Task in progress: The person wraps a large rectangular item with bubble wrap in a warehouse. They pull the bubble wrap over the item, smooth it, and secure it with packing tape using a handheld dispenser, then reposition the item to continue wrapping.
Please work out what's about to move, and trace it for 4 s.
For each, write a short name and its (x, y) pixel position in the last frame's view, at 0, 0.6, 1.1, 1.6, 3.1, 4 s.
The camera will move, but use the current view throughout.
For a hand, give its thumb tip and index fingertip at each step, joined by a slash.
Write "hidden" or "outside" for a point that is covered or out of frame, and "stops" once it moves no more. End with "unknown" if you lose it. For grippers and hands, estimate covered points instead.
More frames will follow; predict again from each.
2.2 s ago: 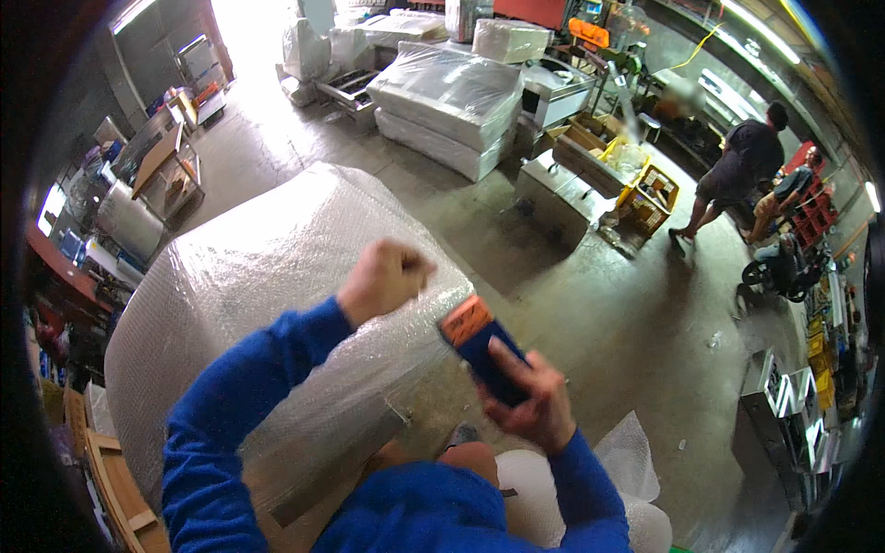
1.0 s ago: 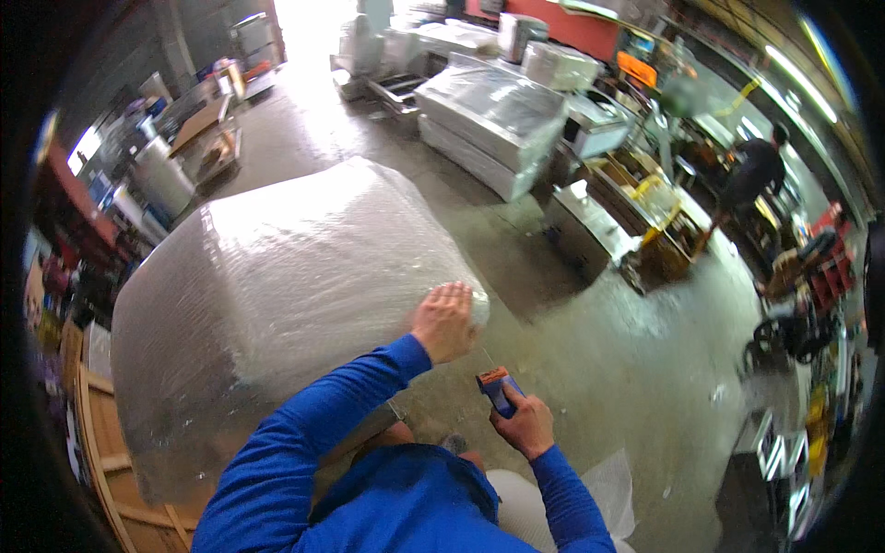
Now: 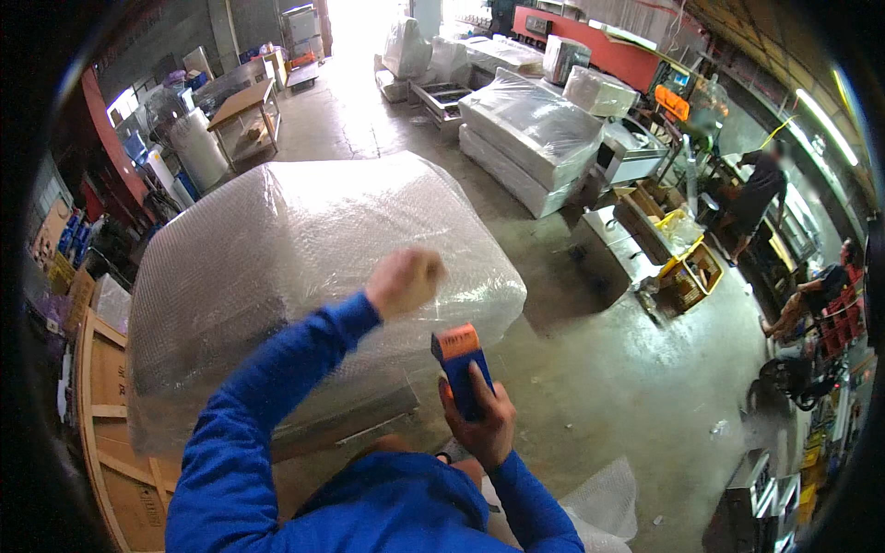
blue and orange tape dispenser: (463, 369) (433, 396) (462, 456) (559, 389) (566, 263) (487, 298)
left hand: (443, 281)/(436, 285) (422, 347)/(446, 324) (411, 427)/(412, 414) (522, 378)/(513, 385) (548, 270)/(551, 272) (484, 317)/(466, 292)
right hand: (451, 399)/(472, 364) (426, 408)/(443, 377) (461, 460)/(469, 445) (549, 408)/(562, 387) (588, 264)/(569, 250) (509, 303)/(486, 293)

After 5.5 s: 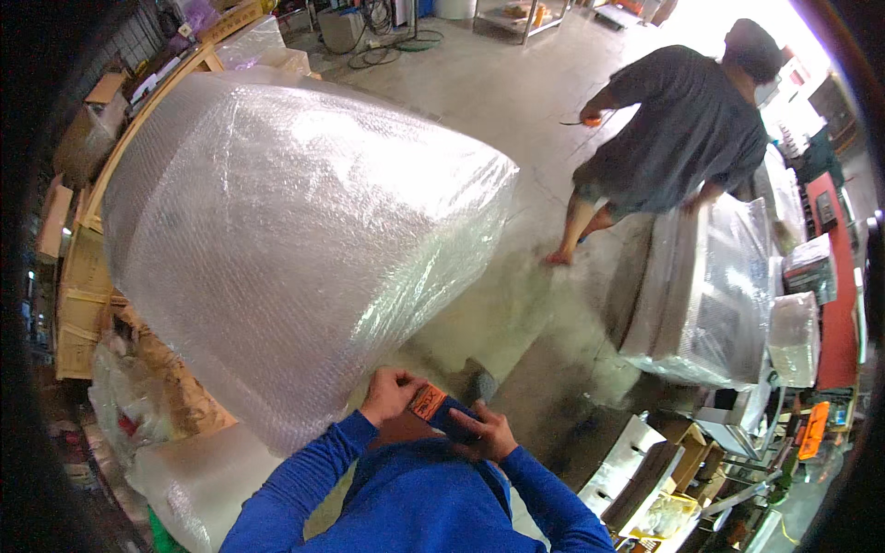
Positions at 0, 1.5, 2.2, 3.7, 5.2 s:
blue and orange tape dispenser: (445, 412) (470, 360) (435, 288) (431, 351) (484, 326)
left hand: (422, 382)/(420, 386) (434, 308)/(433, 332) (465, 231)/(477, 217) (375, 332)/(386, 307) (477, 289)/(468, 305)
right hand: (460, 445)/(454, 412) (468, 390)/(481, 357) (435, 314)/(446, 284) (404, 352)/(407, 341) (478, 356)/(494, 322)

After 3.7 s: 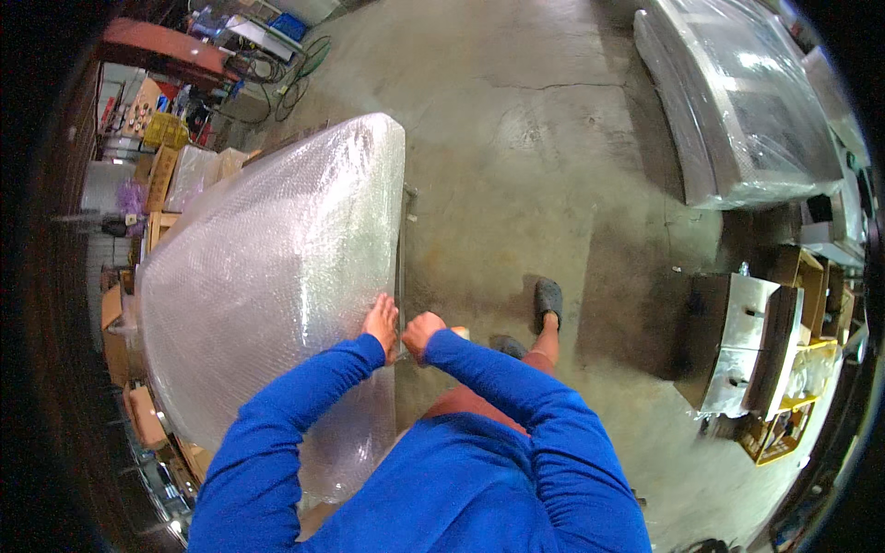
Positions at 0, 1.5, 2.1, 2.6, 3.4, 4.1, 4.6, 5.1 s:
blue and orange tape dispenser: (449, 336) (472, 288) (416, 263) (418, 315) (401, 432) (450, 509) (458, 551) outside
left hand: (390, 347)/(391, 317) (446, 253)/(451, 273) (395, 153)/(394, 148) (390, 195)/(382, 190) (389, 318)/(389, 301) (435, 457)/(445, 452) (409, 545)/(428, 533) (405, 544)/(410, 533)
right hand: (421, 353)/(421, 340) (483, 324)/(478, 279) (428, 272)/(425, 245) (425, 327)/(420, 302) (409, 438)/(407, 412) (449, 537)/(481, 497) outside/(470, 541) outside

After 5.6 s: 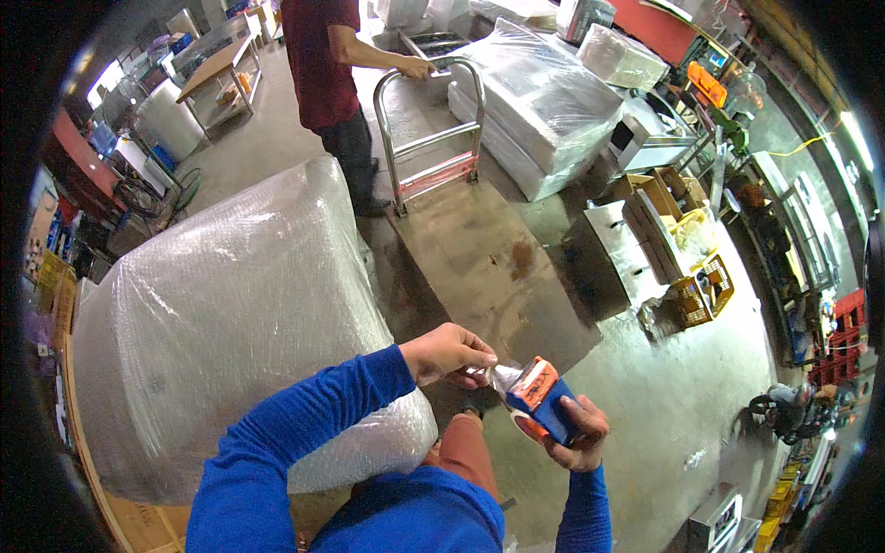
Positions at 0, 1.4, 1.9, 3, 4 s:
blue and orange tape dispenser: (539, 402) (385, 297) (433, 403) (476, 482) (374, 232)
left hand: (494, 359)/(491, 363) (341, 244)/(329, 237) (350, 356)/(352, 347) (403, 476)/(401, 453) (424, 448)/(410, 437)
right hand: (543, 444)/(560, 398) (394, 299)/(385, 291) (450, 399)/(432, 389) (463, 487)/(447, 467) (379, 240)/(387, 234)

